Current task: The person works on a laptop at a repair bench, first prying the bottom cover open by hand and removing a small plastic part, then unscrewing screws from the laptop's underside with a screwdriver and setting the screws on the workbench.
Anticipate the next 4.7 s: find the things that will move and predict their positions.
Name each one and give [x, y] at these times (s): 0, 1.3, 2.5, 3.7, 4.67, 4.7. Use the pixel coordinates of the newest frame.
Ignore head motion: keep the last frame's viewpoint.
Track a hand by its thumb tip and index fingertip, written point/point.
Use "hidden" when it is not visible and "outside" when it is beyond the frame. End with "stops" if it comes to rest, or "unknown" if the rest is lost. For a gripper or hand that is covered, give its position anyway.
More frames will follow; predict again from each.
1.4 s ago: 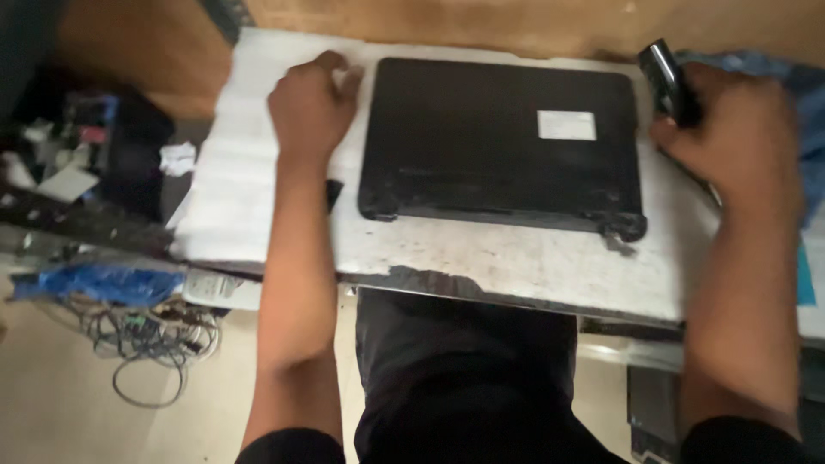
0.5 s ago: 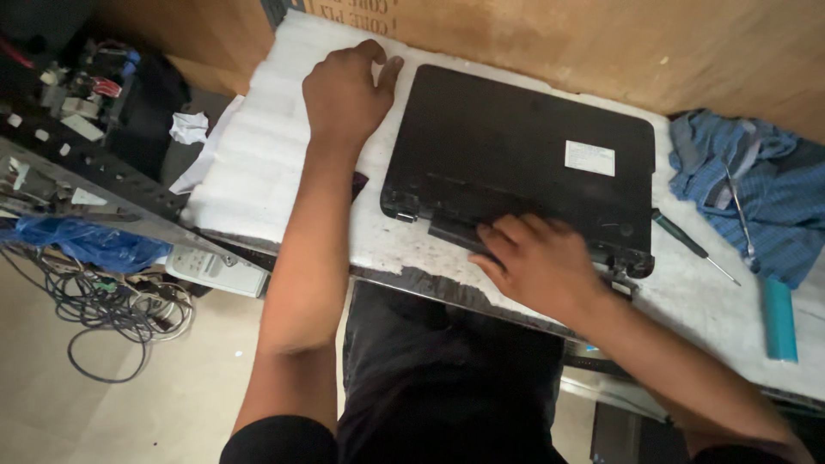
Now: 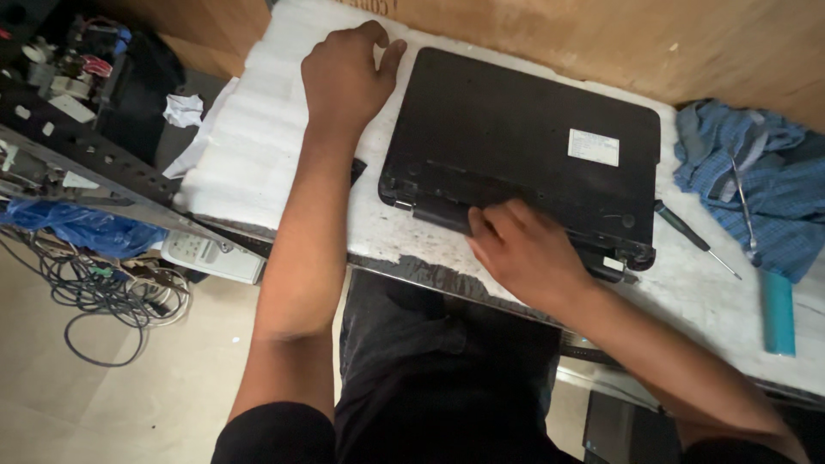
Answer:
small black plastic corner cover: [356, 169] [356, 169] [356, 169] [385, 178] [381, 185] [381, 184]
left hand: [398, 44]/[381, 44] [431, 78]/[426, 59] [405, 53]/[410, 37] [377, 204]/[389, 180] [387, 206]/[372, 172] [389, 207]/[373, 171]
right hand: [474, 249]/[475, 218] [576, 275]/[596, 246] [434, 286]/[466, 279] [464, 182]/[495, 196] [459, 188]/[492, 201] [459, 189]/[491, 201]

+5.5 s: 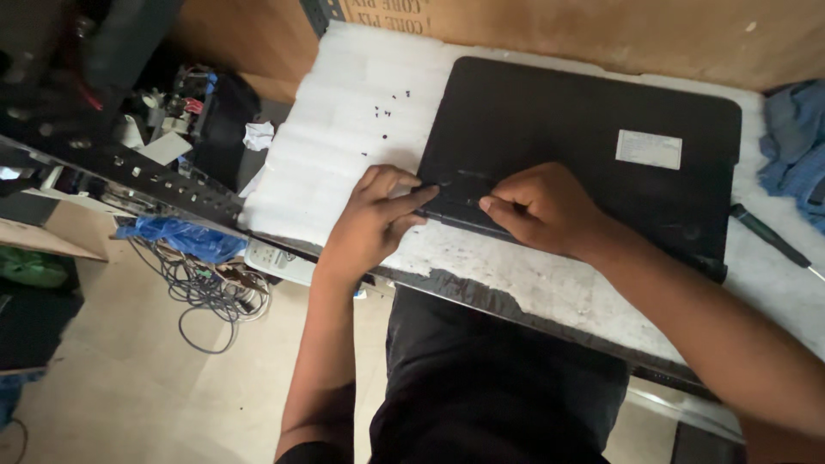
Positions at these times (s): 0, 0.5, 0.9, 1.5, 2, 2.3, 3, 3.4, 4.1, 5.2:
green and black screwdriver: [789, 251] [789, 251] [789, 251] [789, 251] [789, 251] [781, 252] [433, 130] [481, 99] [482, 96] [449, 164]
tiny black screw: [365, 155] [365, 155] [365, 155] [365, 155] [364, 154] [364, 153] [364, 152] [417, 189] [428, 193] [421, 188]
left hand: [423, 225]/[435, 189] [427, 227]/[426, 187] [414, 224]/[430, 189] [407, 207]/[404, 155] [361, 171]/[364, 155] [322, 173]/[302, 166] [357, 161]/[368, 158] [414, 193]/[417, 190] [426, 194]/[431, 195] [420, 189]/[425, 176]
right hand: [484, 206]/[520, 217] [482, 205]/[519, 218] [464, 236]/[458, 204] [459, 222]/[465, 138] [807, 157]/[818, 144] [758, 249]/[779, 217] [452, 98]/[458, 46] [492, 76]/[502, 29] [493, 72]/[502, 26] [454, 134]/[441, 88]

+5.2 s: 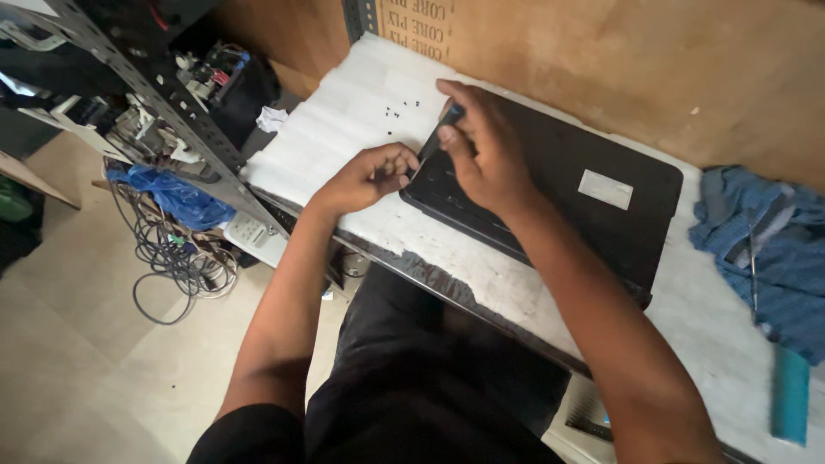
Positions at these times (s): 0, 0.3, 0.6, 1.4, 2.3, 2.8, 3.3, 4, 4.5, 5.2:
green and black screwdriver: [436, 140] [424, 145] [424, 144] [413, 148] [415, 144] [414, 150] [419, 145] [416, 144] [405, 149] [405, 149]
left hand: [408, 183]/[415, 172] [404, 184]/[415, 180] [405, 185]/[414, 182] [404, 185]/[416, 182] [410, 153]/[415, 130] [405, 144]/[418, 122] [373, 129]/[429, 127] [402, 148]/[426, 145] [398, 146]/[416, 141] [430, 48]/outside
right hand: [445, 129]/[443, 88] [434, 136]/[426, 96] [434, 135]/[427, 94] [407, 146]/[399, 106] [416, 142]/[398, 100] [412, 145]/[398, 105] [415, 140]/[403, 98] [412, 139]/[393, 107] [402, 148]/[389, 115] [398, 159]/[398, 135]

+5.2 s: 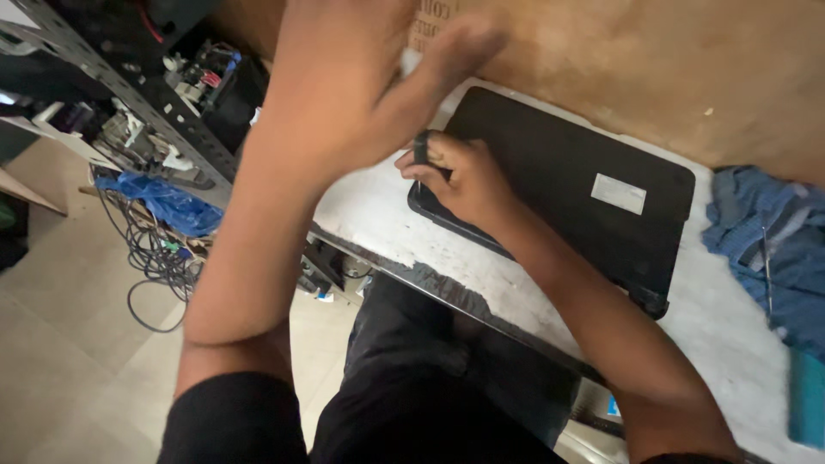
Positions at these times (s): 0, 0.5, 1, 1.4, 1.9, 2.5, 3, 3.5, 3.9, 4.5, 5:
green and black screwdriver: [420, 161] [418, 168] [447, 135] [446, 139] [452, 135] [451, 143] [437, 151] [418, 150] [420, 160] [430, 158] [428, 155]
left hand: [456, 63]/outside [501, 113]/[504, 39] [345, 153]/[354, 148] [361, 162]/[368, 155] [418, 217]/[417, 178] [417, 215]/[419, 187] [417, 215]/[418, 183] [417, 215]/[418, 183] [417, 216]/[416, 184] [421, 210]/[419, 174] [392, 200]/[412, 169]
right hand: [410, 169]/[409, 144] [413, 168]/[416, 149] [436, 147]/[464, 94] [437, 144]/[463, 90] [440, 142]/[470, 91] [436, 148]/[463, 100] [423, 162]/[437, 109] [420, 165]/[408, 117] [417, 163]/[405, 121] [423, 164]/[412, 122] [425, 159]/[419, 116]

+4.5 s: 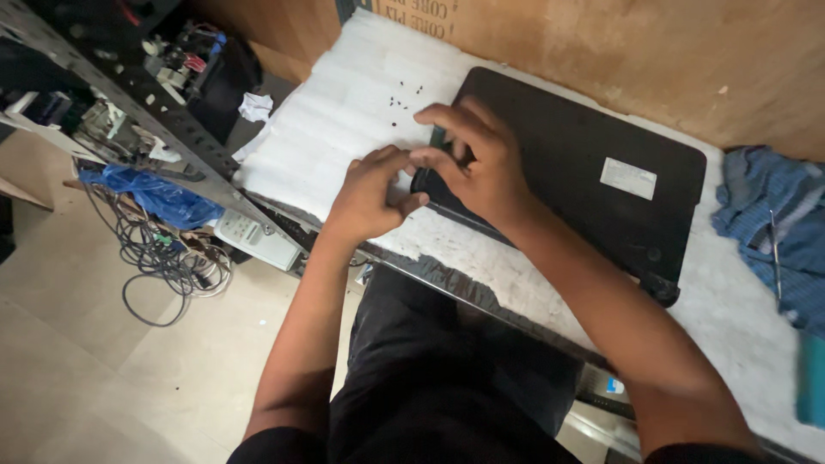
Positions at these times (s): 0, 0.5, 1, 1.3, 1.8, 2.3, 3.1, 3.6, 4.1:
green and black screwdriver: [434, 146] [433, 143] [430, 148] [432, 152] [417, 166] [437, 148] [434, 149] [482, 105] [587, 68]
left hand: [426, 200]/[422, 162] [394, 191]/[415, 157] [388, 180]/[406, 156] [408, 155]/[421, 140] [313, 114]/[323, 59] [444, 151]/[426, 134] [421, 127]/[452, 137] [352, 120]/[368, 121] [395, 128]/[392, 114]
right hand: [427, 152]/[415, 108] [430, 147]/[423, 102] [428, 150]/[413, 110] [417, 155]/[418, 126] [416, 177]/[393, 131] [442, 161]/[420, 104] [429, 167]/[418, 117] [479, 111]/[499, 47] [585, 69]/[616, 3]

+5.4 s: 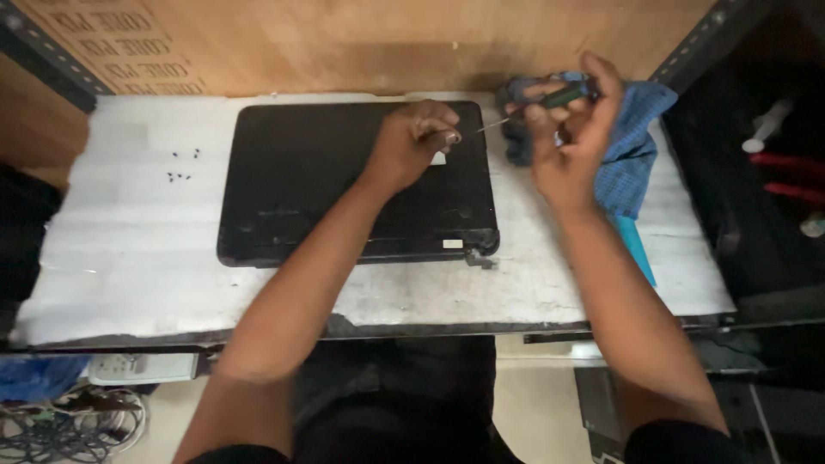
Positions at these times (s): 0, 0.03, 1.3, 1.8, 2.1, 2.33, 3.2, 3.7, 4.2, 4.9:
green and black screwdriver: [535, 106] [530, 110] [509, 117] [513, 130] [508, 132] [503, 133] [498, 128] [503, 117] [477, 107] [361, 88]
tiny black screw: [456, 137] [455, 137] [462, 141] [485, 164] [484, 169] hidden hidden hidden hidden hidden
left hand: [452, 138]/[453, 123] [452, 137]/[454, 122] [450, 142]/[456, 117] [444, 141]/[457, 116] [441, 139]/[456, 116] [439, 140]/[456, 116] [494, 147]/[490, 139] [456, 147]/[462, 113] [170, 165]/[170, 155] [203, 145]/[216, 129]
right hand: [534, 108]/[588, 68] [526, 111]/[577, 72] [510, 116]/[546, 70] [515, 127]/[530, 70] [507, 134]/[519, 75] [494, 135]/[510, 75] [496, 121]/[493, 81] [485, 121]/[501, 87] [478, 105]/[503, 58] [356, 82]/[383, 24]

